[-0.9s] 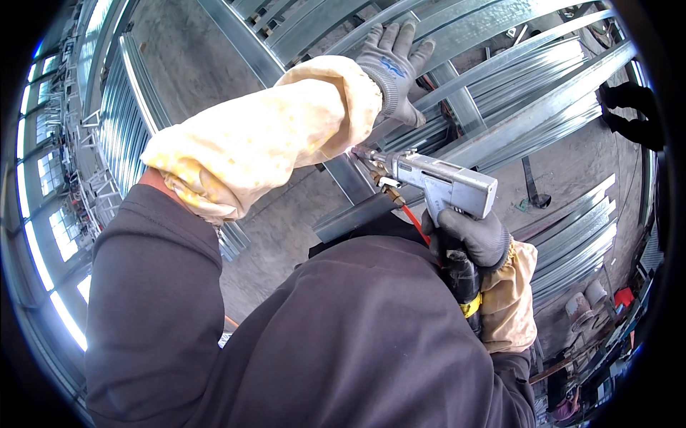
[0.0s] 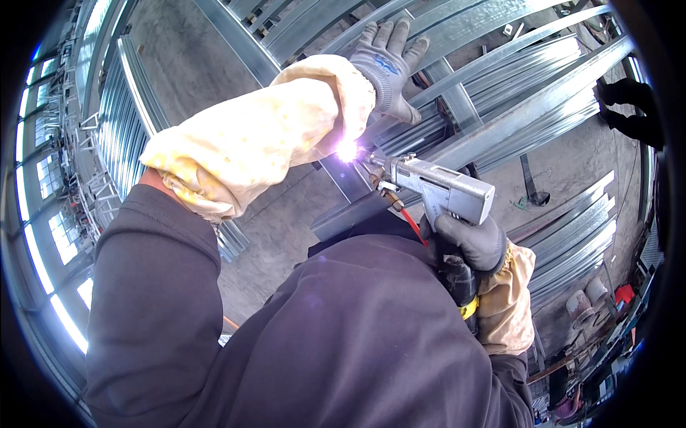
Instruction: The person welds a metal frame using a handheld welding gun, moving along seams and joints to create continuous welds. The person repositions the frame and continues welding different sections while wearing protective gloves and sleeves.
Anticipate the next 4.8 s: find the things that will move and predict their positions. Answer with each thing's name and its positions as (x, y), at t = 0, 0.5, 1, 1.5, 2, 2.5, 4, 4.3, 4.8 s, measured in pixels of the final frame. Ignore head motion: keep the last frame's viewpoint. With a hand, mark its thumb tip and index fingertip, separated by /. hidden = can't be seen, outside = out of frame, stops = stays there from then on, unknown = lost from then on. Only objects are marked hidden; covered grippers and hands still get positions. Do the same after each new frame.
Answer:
silver handheld welding gun with cable: (437, 188) (440, 191) (443, 193) (437, 194) (436, 195) (438, 196) (444, 212) (412, 265) (176, 275)
right hand: (441, 223)/(426, 192) (442, 226)/(427, 190) (442, 224)/(428, 203) (433, 224)/(419, 209) (431, 223)/(418, 214) (432, 226)/(420, 212) (436, 247)/(430, 212) (397, 308)/(403, 241) (196, 307)/(203, 264)

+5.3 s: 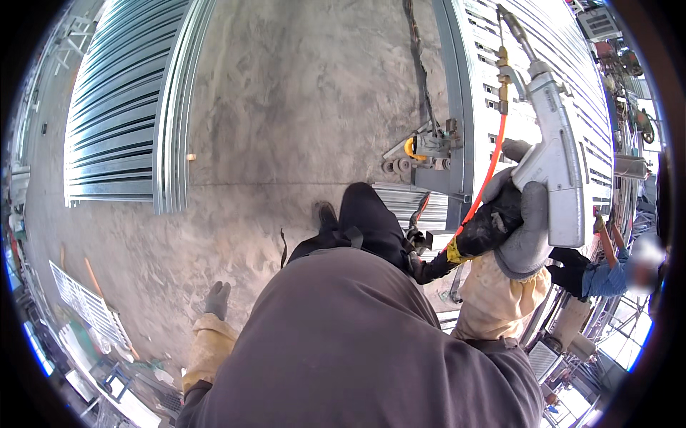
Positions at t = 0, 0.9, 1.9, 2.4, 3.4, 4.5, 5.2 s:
silver handheld welding gun with cable: (555, 150) outside outside outside outside outside hidden
left hand: (225, 283)/(219, 281) (282, 35)/(298, 23) outside outside outside outside outside
right hand: (535, 180)/(518, 146) outside outside outside outside outside outside

